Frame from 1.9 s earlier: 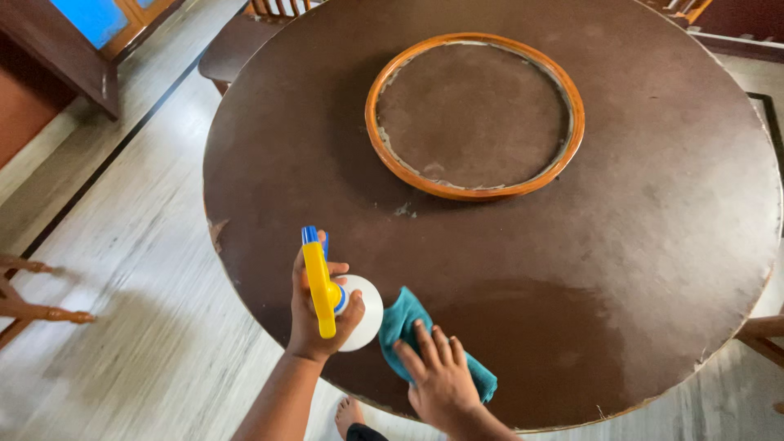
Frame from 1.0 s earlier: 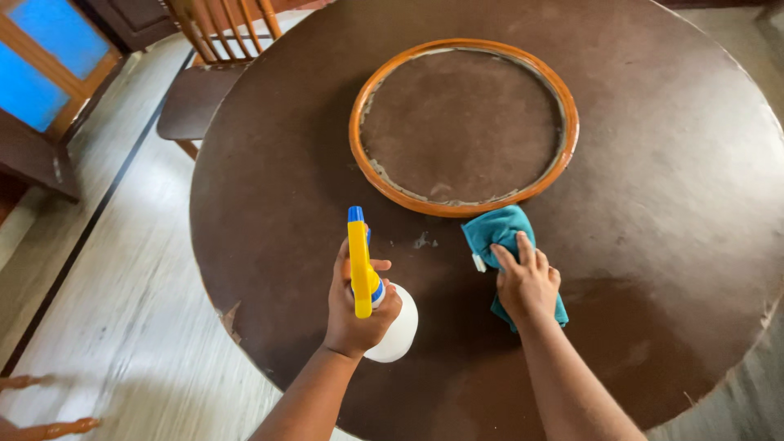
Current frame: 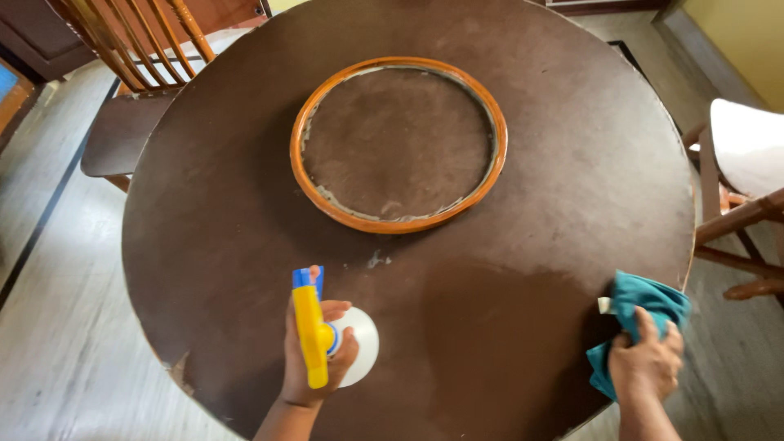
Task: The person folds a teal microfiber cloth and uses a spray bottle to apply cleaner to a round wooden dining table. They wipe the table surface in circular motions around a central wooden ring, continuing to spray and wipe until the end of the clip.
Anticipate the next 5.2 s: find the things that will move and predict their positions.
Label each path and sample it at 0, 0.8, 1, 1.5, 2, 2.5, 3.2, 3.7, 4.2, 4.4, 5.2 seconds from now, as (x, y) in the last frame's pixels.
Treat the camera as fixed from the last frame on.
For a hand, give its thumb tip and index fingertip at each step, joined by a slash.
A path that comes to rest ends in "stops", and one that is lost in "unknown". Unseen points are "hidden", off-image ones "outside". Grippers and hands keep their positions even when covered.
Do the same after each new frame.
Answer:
white spray bottle with yellow and blue trigger head: (336, 338) (350, 319) (354, 320) (394, 298) (428, 299) (403, 292) (382, 312) (373, 315) (379, 308) (381, 308) (419, 301)
teal microfiber cloth: (637, 327) (528, 246) (492, 251) (509, 238) (583, 228) (659, 237) (515, 231) (477, 277) (529, 196) (578, 180) (583, 238)
left hand: (350, 331)/(312, 279) (362, 309)/(312, 270) (365, 311)/(312, 273) (406, 284)/(379, 246) (452, 294)/(443, 233) (422, 289)/(388, 235) (389, 301)/(342, 261) (382, 302)/(331, 265) (384, 299)/(348, 263) (387, 299)/(354, 260) (434, 301)/(415, 261)
right hand: (624, 334)/(642, 309) (501, 266)/(503, 236) (471, 275)/(464, 242) (499, 251)/(495, 222) (567, 243)/(575, 212) (636, 245)/(655, 217) (502, 256)/(494, 226) (484, 295)/(456, 278) (532, 211)/(517, 190) (578, 193)/(571, 167) (575, 256)/(569, 226)

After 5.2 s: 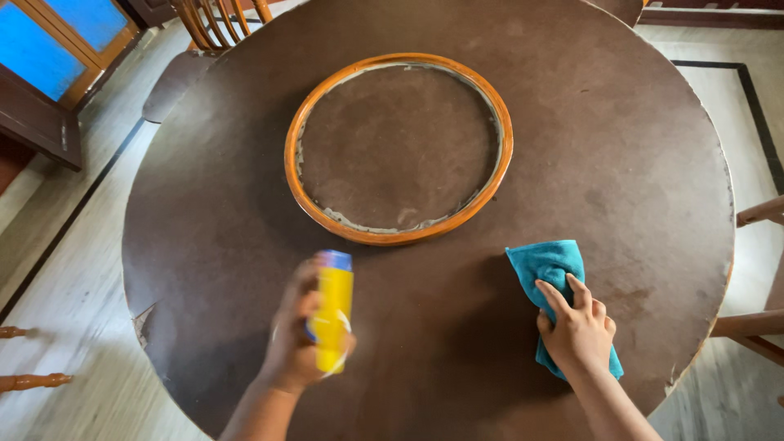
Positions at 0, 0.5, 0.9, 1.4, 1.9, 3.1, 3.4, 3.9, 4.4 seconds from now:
white spray bottle with yellow and blue trigger head: (326, 323) (280, 389) (241, 415) (186, 387) (157, 287) (164, 281) (157, 275) (158, 272) (157, 269)
teal microfiber cloth: (557, 298) (573, 302) (572, 302) (557, 326) (444, 324) (327, 291) (358, 285) (482, 303) (524, 336)
left hand: (349, 327)/(330, 283) (340, 398)/(346, 362) (300, 418)/(319, 375) (233, 376)/(243, 333) (171, 279)/(144, 242) (187, 281)/(171, 264) (180, 277)/(161, 258) stops
right hand: (545, 315)/(545, 280) (561, 315)/(566, 281) (559, 318)/(564, 282) (537, 348)/(567, 308) (426, 345)/(438, 305) (323, 307)/(310, 281) (357, 301)/(350, 274) (472, 318)/(477, 288) (501, 353)/(547, 328)

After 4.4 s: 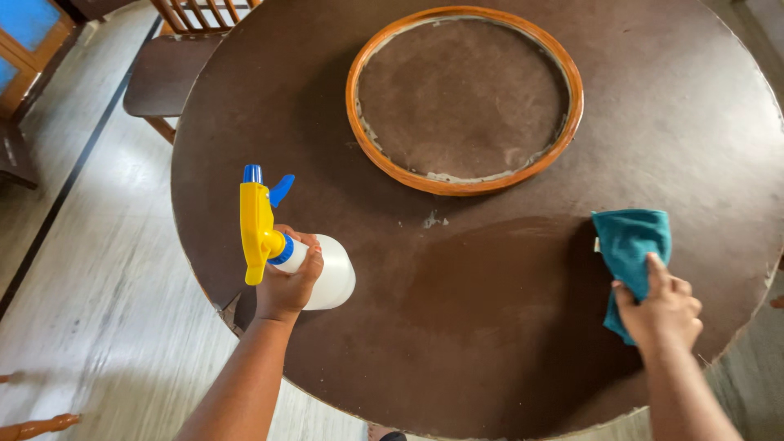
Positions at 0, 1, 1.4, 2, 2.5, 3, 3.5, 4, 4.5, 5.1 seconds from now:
white spray bottle with yellow and blue trigger head: (295, 255) (313, 287) (346, 339) (354, 376) (370, 379) (369, 385) (368, 386) (374, 391) (365, 362) (317, 324)
teal microfiber cloth: (636, 266) (406, 371) (455, 376) (620, 313) (578, 340) (472, 388) (537, 360) (676, 287) (643, 339) (485, 370)
left hand: (319, 255)/(296, 236) (337, 285)/(314, 268) (369, 334)/(345, 319) (378, 367)/(349, 354) (391, 371)/(364, 358) (391, 371)/(364, 360) (392, 373)/(365, 360) (400, 377)/(369, 366) (391, 350)/(364, 338) (345, 324)/(319, 301)
right hand: (616, 285)/(657, 254) (416, 411)/(401, 368) (471, 414)/(455, 365) (624, 345)/(635, 303) (573, 387)/(589, 342) (483, 439)/(474, 392) (564, 399)/(560, 356) (681, 317)/(708, 278) (635, 386)/(662, 345) (472, 425)/(496, 382)

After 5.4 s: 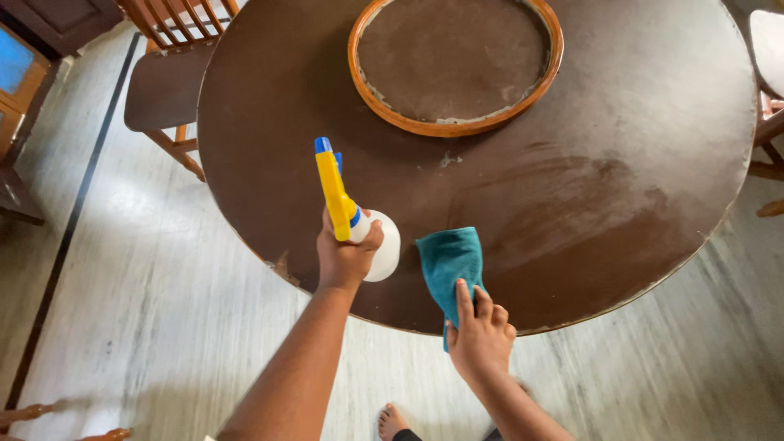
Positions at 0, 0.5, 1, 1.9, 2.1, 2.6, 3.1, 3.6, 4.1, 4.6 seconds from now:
white spray bottle with yellow and blue trigger head: (359, 227) (359, 232) (357, 214) (360, 182) (354, 174) (296, 181) (245, 172) (249, 124) (264, 122) (264, 124)
teal microfiber cloth: (452, 276) (455, 279) (563, 240) (555, 213) (505, 225) (486, 244) (486, 249) (521, 236) (492, 207) (376, 178)
left hand: (380, 226)/(355, 208) (381, 229)/(354, 211) (380, 218)/(359, 199) (372, 191)/(351, 120) (364, 185)/(363, 115) (316, 185)/(348, 150) (263, 182)/(294, 148) (263, 124)/(260, 69) (277, 123)/(278, 70) (276, 128)/(272, 72)
right hand: (450, 327)/(462, 282) (466, 321)/(472, 281) (572, 276)/(591, 238) (544, 254)/(566, 223) (496, 270)/(514, 237) (472, 286)/(496, 256) (473, 281)/(510, 260) (513, 241)/(555, 233) (465, 217)/(498, 195) (355, 203)/(371, 171)

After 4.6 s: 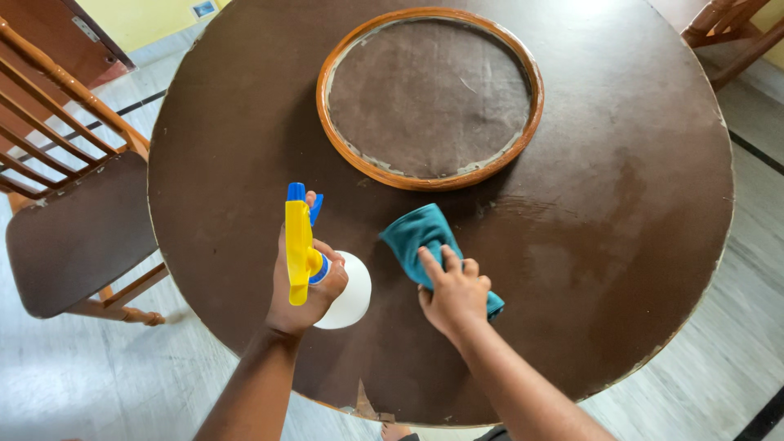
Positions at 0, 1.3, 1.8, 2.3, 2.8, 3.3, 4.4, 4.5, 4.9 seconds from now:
white spray bottle with yellow and blue trigger head: (322, 269) (288, 271) (287, 269) (289, 272) (292, 274) (293, 275) (341, 306) (347, 312) (367, 332)
teal microfiber cloth: (434, 255) (429, 325) (559, 277) (558, 291) (505, 331) (456, 373) (538, 399) (561, 395) (647, 375)
left hand: (339, 267)/(304, 203) (314, 268)/(296, 252) (314, 269)/(295, 251) (316, 269)/(298, 254) (317, 271)/(300, 256) (319, 272)/(294, 255) (363, 299)/(334, 286) (369, 303)/(339, 290) (391, 323)/(365, 309)
right hand: (423, 291)/(424, 249) (446, 355)/(427, 317) (558, 309)/(569, 270) (543, 310)/(555, 274) (490, 364)/(490, 326) (445, 408)/(433, 370) outside/(529, 413) (584, 428)/(554, 405) (661, 404)/(628, 374)

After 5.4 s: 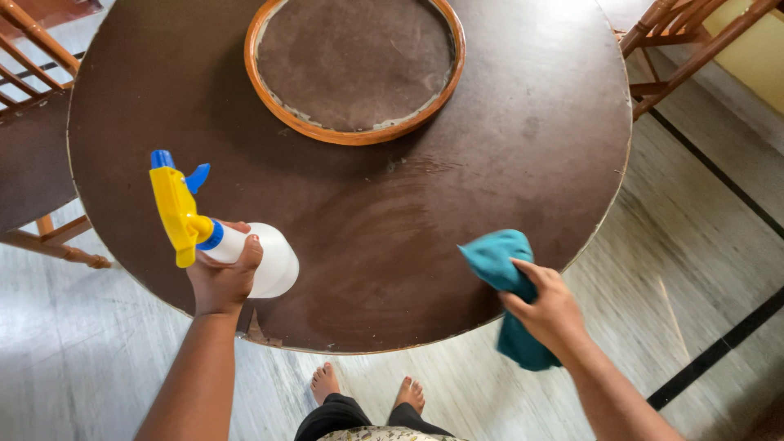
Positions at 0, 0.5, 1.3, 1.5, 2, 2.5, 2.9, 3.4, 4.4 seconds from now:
white spray bottle with yellow and blue trigger head: (233, 245) (232, 246) (231, 246) (232, 245) (230, 235) (233, 216) (215, 195) (210, 185) (208, 184)
teal microfiber cloth: (512, 288) (397, 287) (506, 240) (529, 234) (480, 245) (416, 252) (317, 263) (377, 245) (340, 271)
left hand: (257, 242)/(233, 226) (258, 242)/(234, 227) (259, 243)/(230, 225) (260, 240)/(234, 224) (254, 233)/(229, 215) (256, 217)/(240, 201) (236, 201)/(223, 181) (230, 196)/(222, 175) (227, 192)/(218, 170)
right hand: (502, 294)/(514, 257) (378, 328)/(373, 279) (492, 261)/(497, 222) (515, 256)/(551, 214) (464, 281)/(490, 241) (399, 288)/(421, 247) (298, 312)/(307, 264) (375, 283)/(384, 250) (316, 317)/(351, 290)

